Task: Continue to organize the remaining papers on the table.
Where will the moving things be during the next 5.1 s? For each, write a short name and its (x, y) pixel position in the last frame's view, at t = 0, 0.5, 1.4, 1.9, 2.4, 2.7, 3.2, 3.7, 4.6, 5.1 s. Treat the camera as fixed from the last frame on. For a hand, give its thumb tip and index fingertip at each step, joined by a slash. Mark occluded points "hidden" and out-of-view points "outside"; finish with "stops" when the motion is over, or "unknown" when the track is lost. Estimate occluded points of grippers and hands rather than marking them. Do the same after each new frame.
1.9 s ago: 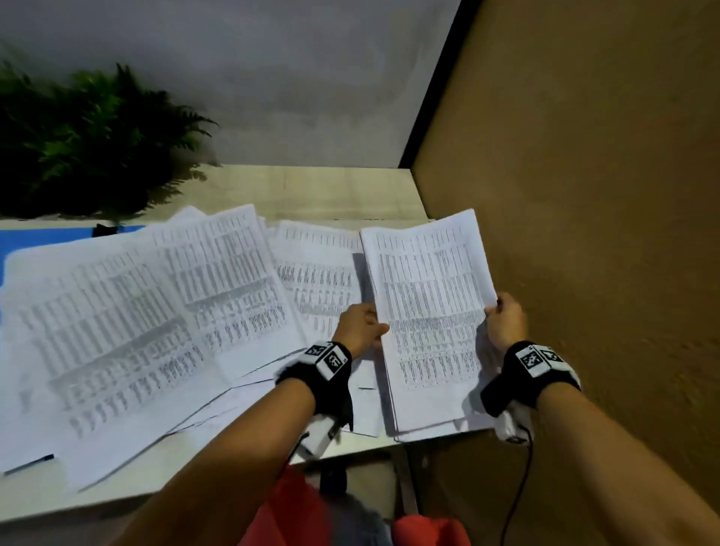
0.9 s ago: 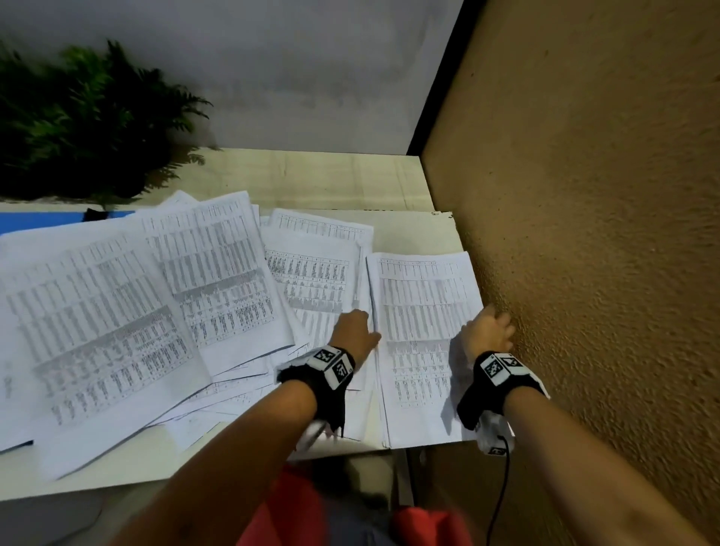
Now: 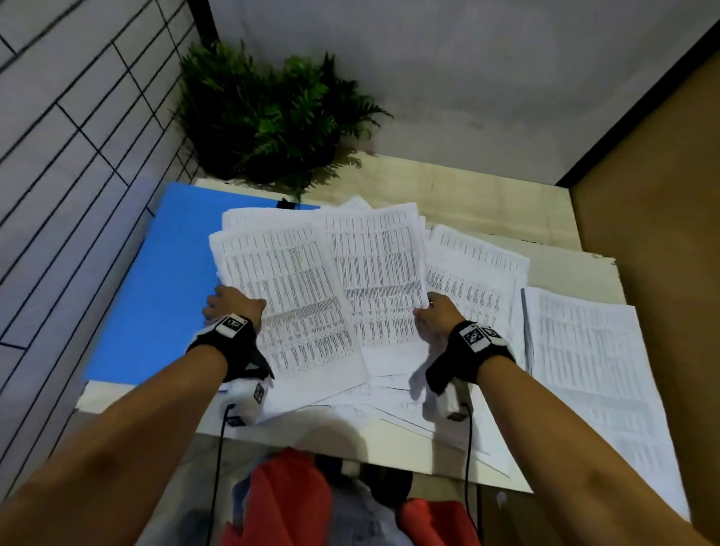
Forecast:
bunch of printed sheets: (321, 298) (342, 290) (363, 266) (395, 200) (389, 238) (389, 240) (388, 241) (385, 242) (389, 240) (397, 238)
left hand: (264, 301)/(216, 293) (292, 292)/(267, 267) (315, 281)/(315, 263) (336, 238)/(317, 215) (323, 237)/(292, 197) (340, 254)/(336, 239) (340, 241)/(322, 251) (324, 247)/(315, 244) (323, 236)/(327, 237) (370, 242)/(343, 214)
right hand: (417, 311)/(418, 312) (410, 307)/(412, 301) (427, 302)/(425, 294) (443, 252)/(453, 240) (447, 267)/(449, 257) (464, 241)/(457, 248) (539, 182)/(511, 185) (562, 155)/(565, 144) (467, 216)/(472, 208) (457, 227)/(467, 204)

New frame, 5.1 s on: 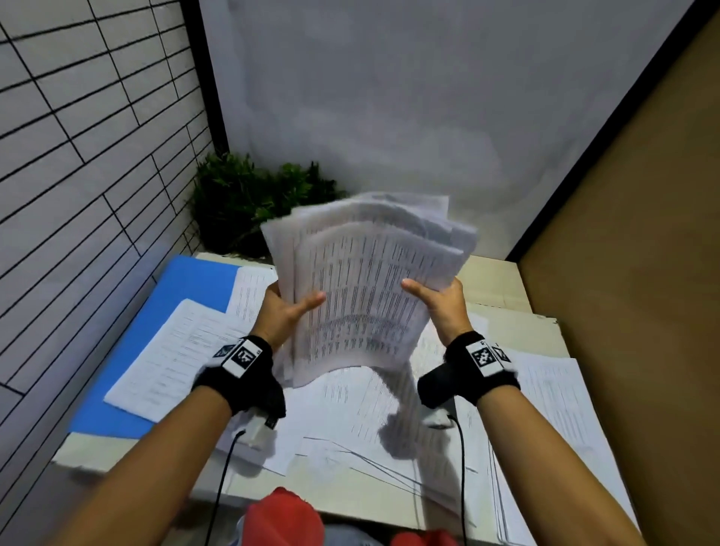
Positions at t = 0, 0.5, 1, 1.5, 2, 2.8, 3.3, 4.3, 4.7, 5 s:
bunch of printed sheets: (360, 293) (360, 294) (361, 297) (363, 306) (368, 307) (368, 312) (365, 309) (362, 308) (362, 305) (363, 313)
left hand: (334, 290)/(317, 273) (322, 301)/(324, 276) (346, 307)/(334, 285) (337, 302)/(327, 280) (330, 287)/(328, 279) (343, 298)/(334, 280) (332, 286)/(329, 273) (342, 294)/(330, 275) (333, 285)/(321, 266) (326, 289)/(328, 276)
right hand: (399, 280)/(409, 265) (413, 284)/(417, 262) (405, 276)/(418, 255) (419, 299)/(426, 270) (425, 287)/(429, 276) (412, 291)/(419, 277) (440, 279)/(434, 265) (417, 286)/(421, 260) (444, 271)/(438, 260) (432, 288)/(425, 273)

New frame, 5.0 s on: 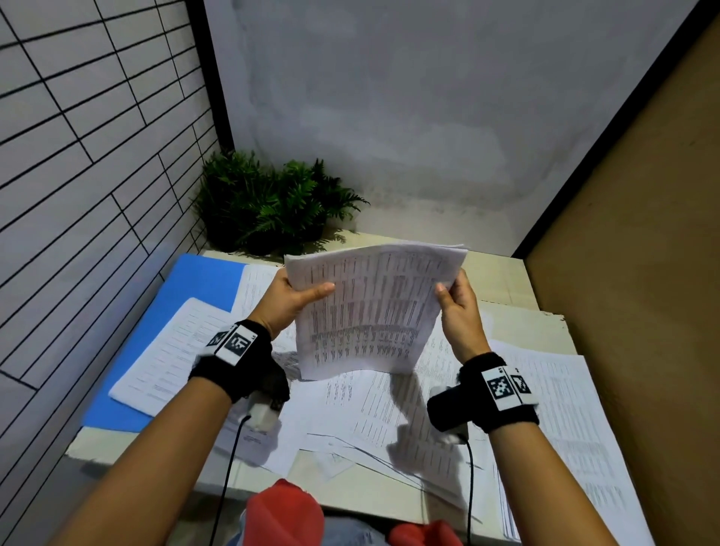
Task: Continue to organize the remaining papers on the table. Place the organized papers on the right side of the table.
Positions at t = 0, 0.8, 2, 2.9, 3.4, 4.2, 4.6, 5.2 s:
bunch of printed sheets: (368, 310) (418, 287) (540, 435) (558, 421) stops
bunch of printed sheets: (169, 355) (169, 355) (169, 355) (299, 373) (295, 358) (329, 352) (319, 367) (314, 336)
left hand: (331, 286)/(333, 273) (382, 293)/(382, 284) (501, 430)/(504, 420) (241, 380)/(189, 362) (229, 371)/(195, 342) (276, 348)/(258, 327) (292, 354)/(256, 328) (278, 326)/(253, 307)
right hand: (437, 285)/(430, 270) (479, 311)/(479, 303) (605, 460)/(615, 448) (431, 397)/(475, 388) (425, 387)/(455, 375) (425, 369)/(419, 373) (366, 369)/(391, 353) (358, 345)/(363, 341)

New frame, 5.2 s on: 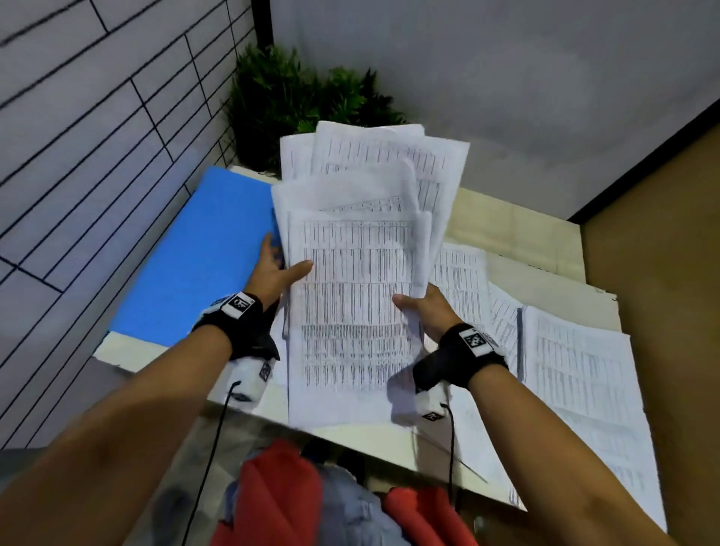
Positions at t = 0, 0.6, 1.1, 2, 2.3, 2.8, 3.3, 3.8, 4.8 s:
bunch of printed sheets: (358, 287) (393, 258) (394, 271) (393, 260) (390, 256) (534, 315) (580, 418) (565, 416) (588, 411)
bunch of printed sheets: (467, 298) (467, 298) (467, 298) (467, 298) (467, 298) (467, 298) (467, 298) (467, 298) (389, 314)
left hand: (309, 263)/(283, 238) (356, 225)/(355, 202) (372, 254)/(365, 209) (356, 239)/(352, 220) (355, 256)/(348, 241) (493, 314)/(488, 294) (548, 406)/(542, 406) (535, 412)/(514, 377) (294, 297)/(277, 274)
right hand: (391, 295)/(398, 293) (445, 248)/(459, 227) (448, 261)/(460, 236) (442, 251)/(446, 238) (425, 281)/(423, 268) (596, 355)/(592, 339) (648, 445)/(651, 440) (633, 457)/(645, 449) (464, 358)/(514, 366)

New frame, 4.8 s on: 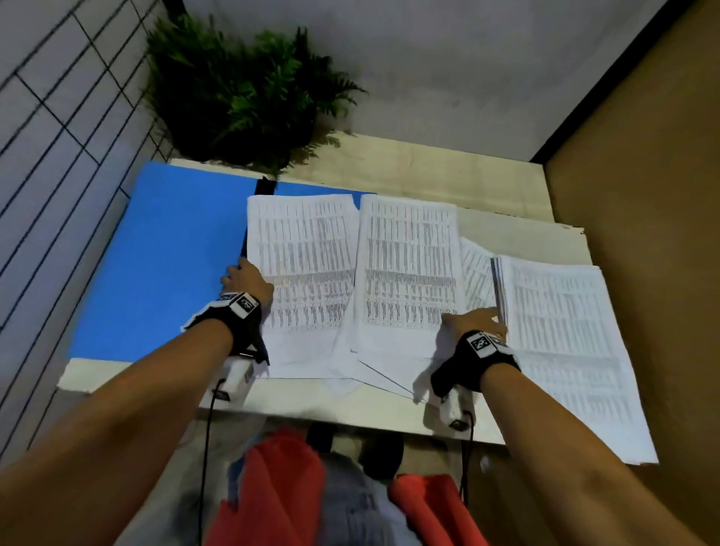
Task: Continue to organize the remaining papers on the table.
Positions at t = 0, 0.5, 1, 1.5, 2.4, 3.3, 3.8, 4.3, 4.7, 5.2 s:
bunch of printed sheets: (360, 287) (338, 274) (350, 264) (336, 259) (383, 182) (400, 357) (400, 361) (375, 376) (372, 430) (350, 320)
left hand: (262, 287)/(240, 266) (273, 282)/(259, 268) (285, 276)/(275, 258) (283, 261)/(275, 242) (333, 225)/(330, 212) (337, 234)/(331, 208) (324, 220)/(324, 197) (318, 223)/(315, 200) (337, 229)/(325, 209) (303, 203)/(298, 190)
right hand: (444, 317)/(494, 315) (415, 354)/(442, 313) (418, 312)/(453, 300) (413, 292)/(434, 261) (417, 253)/(425, 239) (420, 252)/(429, 236) (428, 233)/(438, 216) (426, 222)/(436, 202) (285, 204)/(282, 124) (428, 193)/(429, 188)

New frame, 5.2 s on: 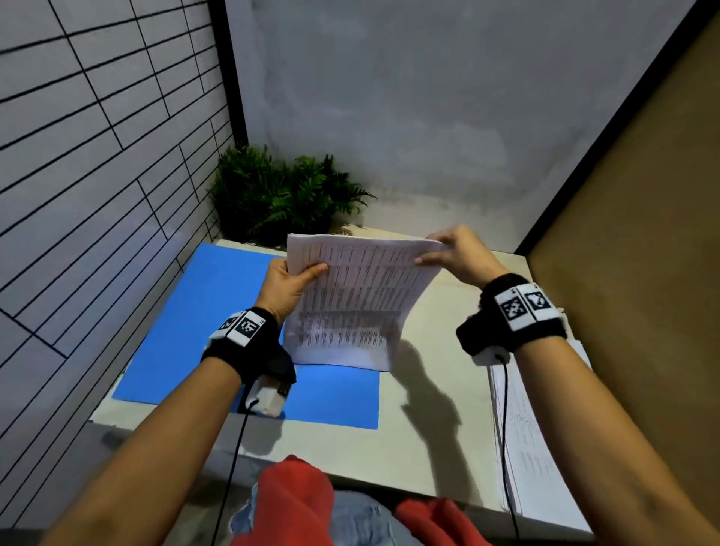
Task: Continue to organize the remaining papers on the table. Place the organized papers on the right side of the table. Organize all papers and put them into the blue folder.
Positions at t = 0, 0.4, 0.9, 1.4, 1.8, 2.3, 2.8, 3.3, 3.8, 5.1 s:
bunch of printed sheets: (354, 298) (374, 276) (361, 300) (518, 346) (556, 420) (546, 424) (548, 427) (545, 358) (466, 310) (436, 280)
left hand: (324, 265)/(321, 257) (330, 256)/(328, 236) (329, 300)/(327, 291) (462, 342)/(461, 329) (520, 409)/(509, 396) (509, 406)/(491, 388) (516, 399)/(498, 387) (506, 346)/(499, 328) (422, 290)/(405, 268) (391, 291)/(380, 278)
right hand: (415, 261)/(416, 259) (423, 252)/(420, 249) (395, 325)/(394, 320) (568, 365)/(566, 349) (605, 429)/(612, 424) (594, 434)/(617, 428) (575, 430)/(606, 432) (572, 380)/(567, 361) (499, 317)/(508, 311) (460, 310)/(465, 300)

